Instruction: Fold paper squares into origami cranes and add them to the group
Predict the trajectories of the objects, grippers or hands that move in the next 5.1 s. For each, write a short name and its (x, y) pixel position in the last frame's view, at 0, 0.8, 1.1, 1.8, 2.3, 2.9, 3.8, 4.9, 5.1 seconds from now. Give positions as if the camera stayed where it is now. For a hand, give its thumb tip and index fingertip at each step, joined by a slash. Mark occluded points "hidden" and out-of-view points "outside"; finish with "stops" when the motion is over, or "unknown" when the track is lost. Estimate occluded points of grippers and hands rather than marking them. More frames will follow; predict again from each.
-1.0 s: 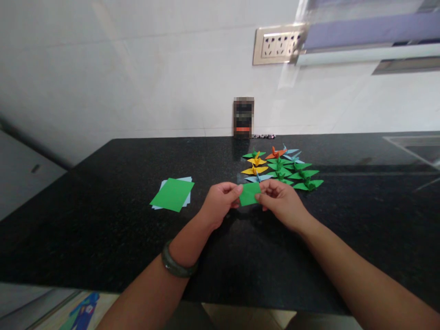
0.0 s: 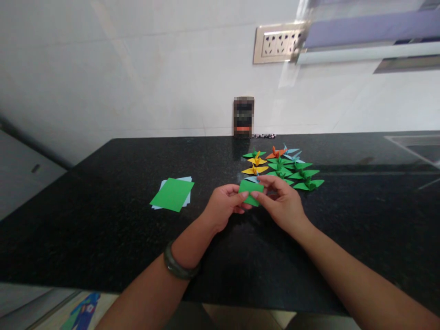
partly folded green origami paper: (251, 192) (248, 194) (248, 193) (248, 200) (247, 197) (246, 198) (249, 199) (252, 202) (249, 195)
left hand: (252, 194)/(249, 195) (250, 192)/(250, 187) (250, 191)/(248, 188) (248, 193)/(251, 192) (244, 190)/(248, 192) (242, 183)/(247, 192) (247, 189)/(246, 200) (247, 187)/(249, 197) (248, 193)/(248, 196)
right hand: (254, 193)/(255, 178) (259, 191)/(253, 183) (256, 193)/(251, 181) (252, 199)/(247, 193) (249, 201)/(243, 195) (250, 201)/(244, 195) (246, 199)/(248, 189) (250, 195)/(261, 206) (253, 196)/(254, 189)

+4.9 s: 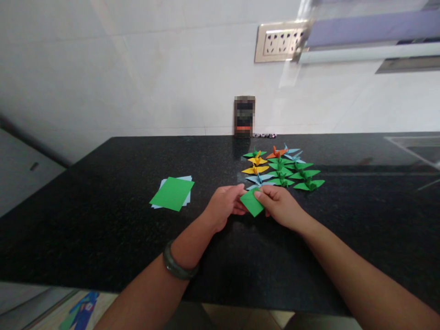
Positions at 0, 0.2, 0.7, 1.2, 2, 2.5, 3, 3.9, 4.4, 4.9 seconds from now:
partly folded green origami paper: (253, 202) (250, 194) (248, 191) (250, 190) (250, 194) (247, 189) (249, 187) (247, 196) stops
left hand: (248, 186)/(250, 197) (249, 192)/(249, 196) (250, 191)/(250, 194) (255, 194)/(252, 195) (247, 192)/(244, 195) (243, 186)/(243, 189) (252, 192)/(248, 188) (246, 186)/(241, 190) (242, 181)/(242, 190) (244, 183)/(240, 186)
right hand: (252, 195)/(262, 206) (254, 196)/(255, 188) (254, 197)/(251, 200) (255, 190)/(258, 199) (253, 192)/(251, 193) (252, 198)/(246, 197) (256, 190)/(254, 197) (247, 196)/(243, 190) (255, 196)/(244, 195) (254, 196)/(248, 197)

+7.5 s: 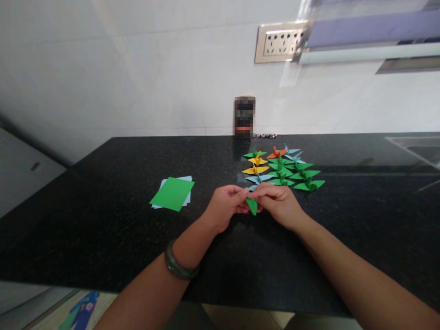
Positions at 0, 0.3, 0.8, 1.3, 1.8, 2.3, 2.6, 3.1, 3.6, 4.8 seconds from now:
partly folded green origami paper: (252, 204) (249, 200) (244, 210) (246, 192) (241, 197) (248, 188) (246, 186) (246, 186) (247, 186) (249, 192)
left hand: (250, 189)/(249, 197) (250, 191)/(248, 193) (248, 200)/(247, 206) (249, 191)/(249, 189) (244, 185)/(248, 189) (251, 189)/(253, 189) (244, 185)/(250, 186) (246, 184)/(253, 186) (244, 185)/(250, 185) (252, 195)/(257, 183)
right hand: (253, 197)/(250, 200) (249, 195)/(249, 197) (248, 205)/(254, 211) (250, 190)/(250, 194) (245, 202)/(248, 192) (257, 185)/(257, 197) (253, 188)/(249, 177) (255, 185)/(251, 178) (254, 186)/(247, 178) (255, 185)/(255, 191)

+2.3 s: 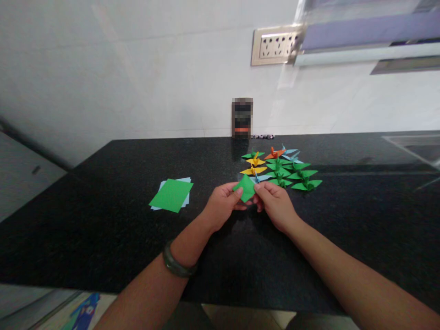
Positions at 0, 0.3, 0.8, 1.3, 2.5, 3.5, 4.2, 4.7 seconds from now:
partly folded green origami paper: (245, 188) (243, 187) (244, 187) (244, 187) (246, 192) (239, 191) (251, 199) (247, 201)
left hand: (248, 189)/(251, 190) (241, 185)/(247, 187) (244, 185)/(251, 186) (241, 185)/(248, 185) (249, 196)/(255, 183) (240, 185)/(243, 185) (250, 196)/(255, 188) (243, 191)/(248, 189)
right hand: (254, 185)/(255, 197) (251, 188)/(247, 178) (253, 185)/(249, 178) (252, 186)/(244, 178) (252, 185)/(252, 191) (243, 205)/(248, 212) (245, 197)/(246, 200) (245, 203)/(244, 208)

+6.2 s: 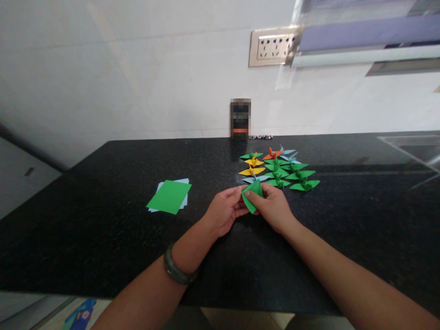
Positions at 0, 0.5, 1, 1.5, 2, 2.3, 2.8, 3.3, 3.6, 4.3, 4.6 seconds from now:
partly folded green origami paper: (252, 195) (244, 195) (239, 191) (241, 191) (242, 193) (240, 190) (242, 193) (243, 196) (243, 198) (237, 198) (236, 197)
left hand: (244, 188)/(250, 189) (243, 186)/(244, 191) (238, 185)/(236, 196) (243, 189)/(241, 193) (244, 192)/(247, 192) (241, 191)/(244, 192) (244, 190)/(247, 191) (241, 187)/(246, 196) (241, 187)/(244, 197) (241, 186)/(234, 201) (239, 185)/(232, 202)
right hand: (246, 191)/(248, 194) (246, 191)/(248, 195) (245, 190)/(246, 190) (245, 190)/(245, 186) (246, 192)/(245, 193) (246, 194)/(246, 195) (250, 186)/(250, 192) (243, 194)/(248, 195) (243, 197)/(250, 199) (239, 201)/(248, 208) (241, 205)/(250, 208)

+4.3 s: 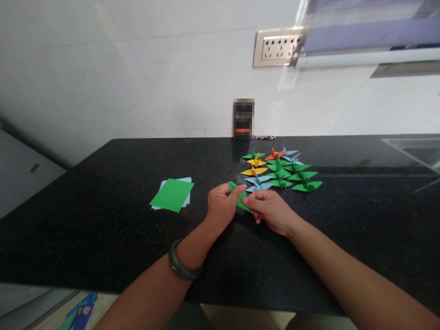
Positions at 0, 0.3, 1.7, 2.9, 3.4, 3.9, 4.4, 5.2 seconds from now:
partly folded green origami paper: (240, 197) (239, 196) (237, 191) (248, 189) (248, 188) (247, 188) (248, 190) (245, 185)
left hand: (244, 186)/(236, 200) (242, 184)/(235, 201) (239, 182)/(235, 188) (247, 190)/(246, 196) (246, 188)/(246, 195) (244, 189)/(245, 194) (246, 189)/(245, 196) (245, 185)/(243, 183)
right hand: (242, 200)/(251, 208) (244, 204)/(253, 208) (244, 193)/(246, 193) (263, 179)/(256, 185) (255, 184)/(253, 185) (257, 186)/(253, 184) (256, 183)/(259, 197) (255, 190)/(252, 189)

